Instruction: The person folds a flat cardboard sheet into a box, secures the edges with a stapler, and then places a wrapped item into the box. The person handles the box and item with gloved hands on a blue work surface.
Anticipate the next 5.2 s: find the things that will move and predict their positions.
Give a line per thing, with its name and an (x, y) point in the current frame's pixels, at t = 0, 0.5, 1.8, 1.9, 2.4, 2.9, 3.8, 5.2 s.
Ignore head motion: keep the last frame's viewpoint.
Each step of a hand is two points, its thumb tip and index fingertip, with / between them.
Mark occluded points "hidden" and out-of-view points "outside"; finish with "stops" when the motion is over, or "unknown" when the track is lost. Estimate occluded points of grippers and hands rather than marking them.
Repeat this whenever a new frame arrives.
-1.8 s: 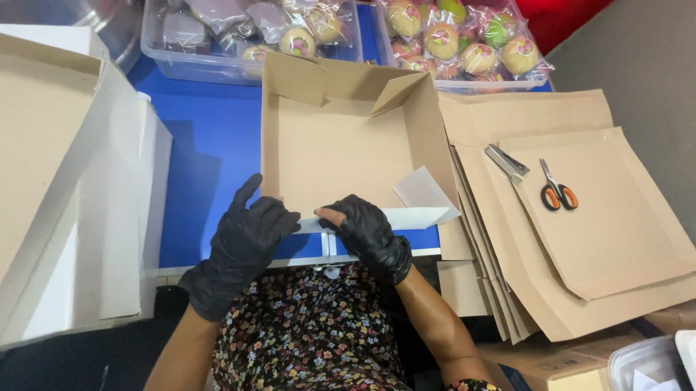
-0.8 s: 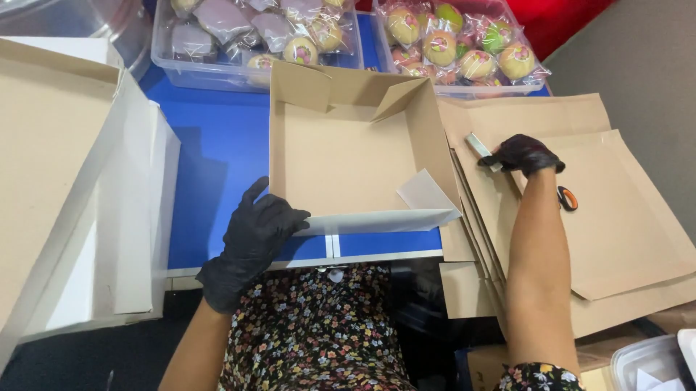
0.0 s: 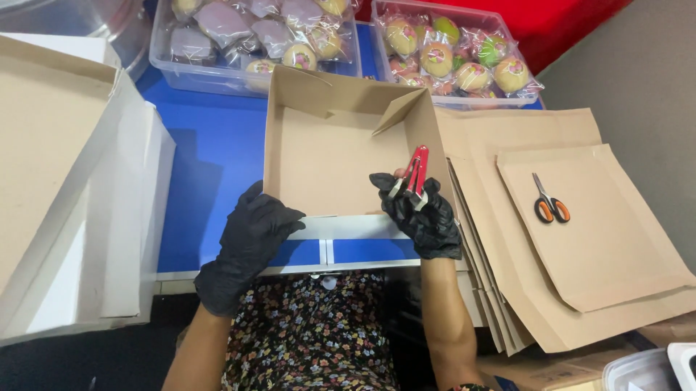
open cardboard box: (350, 152) (352, 155) (353, 156) (354, 156) (353, 156) (354, 160) (352, 157) (315, 167)
red and silver stapler: (414, 177) (372, 207) (326, 214) (321, 219) (322, 224) (322, 231) (461, 194) (403, 226)
left hand: (301, 223)/(302, 214) (302, 227)/(301, 217) (303, 227)/(303, 220) (303, 227)/(302, 222) (327, 238)/(315, 204) (325, 236)/(316, 211) (316, 231)/(320, 212) (357, 278)/(358, 241)
right hand: (424, 183)/(398, 171) (335, 232)/(357, 190) (304, 229)/(310, 199) (309, 226)/(312, 201) (309, 231)/(313, 211) (309, 241)/(311, 220) (414, 190)/(445, 177) (374, 232)/(406, 213)

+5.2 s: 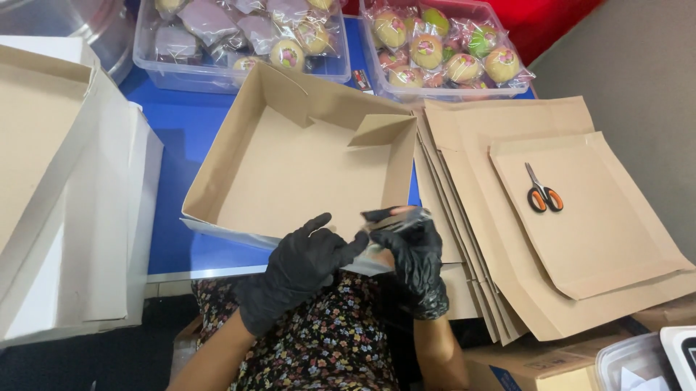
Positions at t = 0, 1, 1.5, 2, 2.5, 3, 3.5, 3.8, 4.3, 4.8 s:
open cardboard box: (307, 165) (291, 159) stops
red and silver stapler: (396, 223) (415, 250) (435, 227) (394, 214) (408, 209) (397, 222) (382, 219) (378, 218) (376, 221) (379, 226)
left hand: (352, 276)/(353, 239) (375, 236)/(375, 216) (360, 230)/(362, 210) (363, 235)/(362, 215) (363, 241)/(363, 217) (366, 245)/(366, 219) (358, 245)/(358, 217) (368, 238)/(365, 201) (377, 237)/(367, 206) (372, 233)/(368, 198)
right hand: (368, 229)/(399, 209) (388, 243)/(414, 238) (397, 226)/(428, 209) (370, 227)/(381, 196) (383, 214)/(384, 192) (386, 227)/(379, 202) (376, 221)/(375, 204) (367, 222)/(371, 201) (362, 230)/(367, 210) (367, 234)/(369, 216)

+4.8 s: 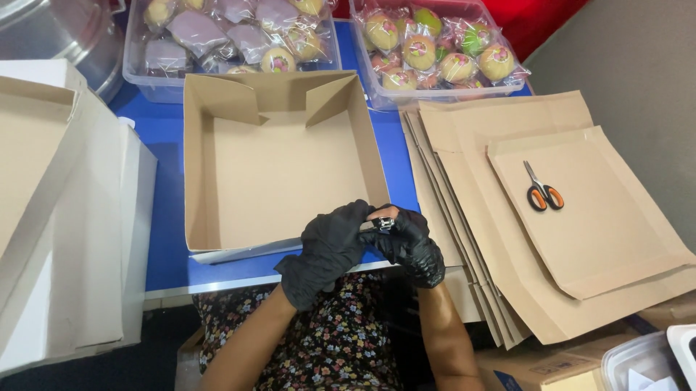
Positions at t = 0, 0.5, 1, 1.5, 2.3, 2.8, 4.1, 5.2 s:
open cardboard box: (282, 165) (285, 162) (274, 172) (320, 210) (323, 193) (288, 188) (274, 168) (281, 169)
red and silver stapler: (376, 226) (411, 196) (471, 147) (376, 114) (424, 105) (426, 160) (380, 230) (426, 241)
left hand: (371, 233)/(365, 198) (360, 236)/(365, 191) (349, 289)/(357, 265) (306, 259)/(320, 253) (251, 158)/(232, 109) (280, 157)/(275, 134) (343, 257)/(341, 229) (338, 288)/(348, 230)
right hand: (365, 234)/(367, 217) (389, 204)/(400, 180) (459, 135)/(464, 128) (365, 140)/(379, 115) (416, 120)/(415, 119) (404, 174)/(403, 176) (369, 234)/(370, 232) (449, 221)/(436, 212)

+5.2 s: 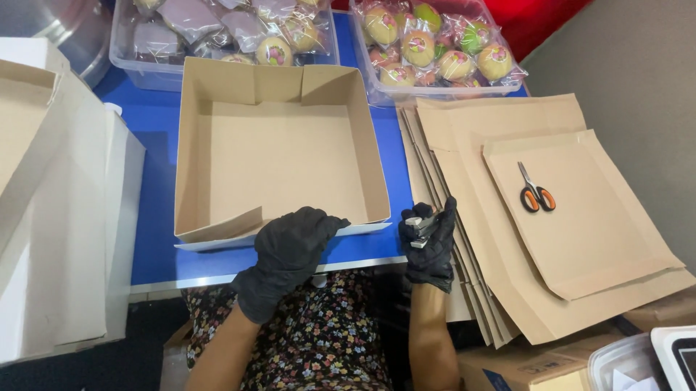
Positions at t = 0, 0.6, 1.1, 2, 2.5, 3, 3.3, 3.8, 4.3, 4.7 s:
open cardboard box: (278, 152) (276, 151) (276, 153) (274, 150) (278, 152) (278, 155) (281, 155) (279, 157) (285, 160) (288, 163)
red and silver stapler: (421, 229) (414, 220) (399, 208) (380, 205) (386, 209) (386, 214) (388, 213) (389, 210) (395, 206) (398, 210)
left hand: (333, 273)/(345, 215) (323, 235)/(342, 215) (325, 240)/(338, 215) (339, 241)/(343, 209) (381, 240)/(380, 205) (385, 244)/(379, 206) (386, 241)/(373, 203) (383, 227)/(372, 186) (345, 229)/(341, 186) (257, 247)/(255, 225)
right hand: (444, 210)/(431, 201) (386, 239)/(400, 205) (374, 227)/(378, 196) (363, 216)/(368, 198) (362, 219)/(368, 201) (366, 226)/(372, 204) (371, 224)/(377, 205) (366, 223)/(374, 208) (381, 214)/(380, 203) (383, 215)/(384, 207)

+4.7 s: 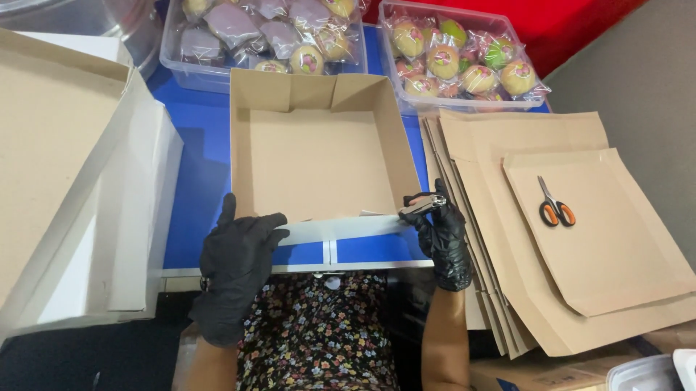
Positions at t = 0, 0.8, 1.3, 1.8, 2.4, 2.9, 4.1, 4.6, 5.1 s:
open cardboard box: (321, 157) (343, 155) (343, 156) (342, 156) (343, 157) (341, 157) (334, 166) (352, 169) (351, 166)
red and silver stapler: (423, 206) (374, 229) (355, 213) (370, 209) (343, 222) (337, 222) (503, 173) (488, 168) (487, 172)
left hand: (286, 235)/(286, 214) (314, 235)/(310, 223) (322, 239)/(319, 221) (318, 238)/(324, 218) (314, 240)/(313, 225) (343, 236)/(324, 197) (321, 242)/(309, 226) (333, 152)/(329, 128) (316, 57)/(297, 40)
right hand: (409, 211)/(410, 203) (349, 242)/(358, 215) (334, 225)/(338, 202) (349, 223)/(357, 198) (357, 207)/(332, 207) (318, 236)/(325, 215) (474, 164)/(495, 162) (474, 174)/(494, 173) (370, 149)/(374, 129)

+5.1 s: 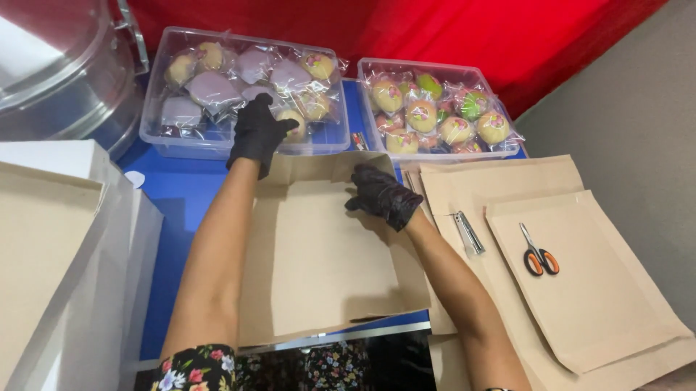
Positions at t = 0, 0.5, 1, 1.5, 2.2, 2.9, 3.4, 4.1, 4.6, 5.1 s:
open cardboard box: (326, 248) (317, 270) stops
wrapped yellow bun: (290, 125) (298, 134) (310, 195) (300, 229) (313, 225) (309, 193) (299, 189) (327, 201) (313, 201) (318, 213)
left hand: (292, 121)/(272, 105) (309, 145)/(287, 121) (325, 201)/(302, 181) (323, 245)/(306, 202) (327, 243)/(316, 198) (268, 175)/(270, 169) (276, 163)/(265, 158) (298, 158)/(276, 125) (332, 214)/(313, 185) (334, 224)/(318, 191)
right hand: (350, 204)/(353, 183) (356, 258)/(341, 217) (352, 179)/(352, 167) (326, 200)/(335, 185) (323, 214)/(338, 180) (335, 178)/(338, 173) (333, 184)/(340, 177) (320, 223)/(336, 185) (339, 191)/(351, 172) (341, 203)/(343, 192)

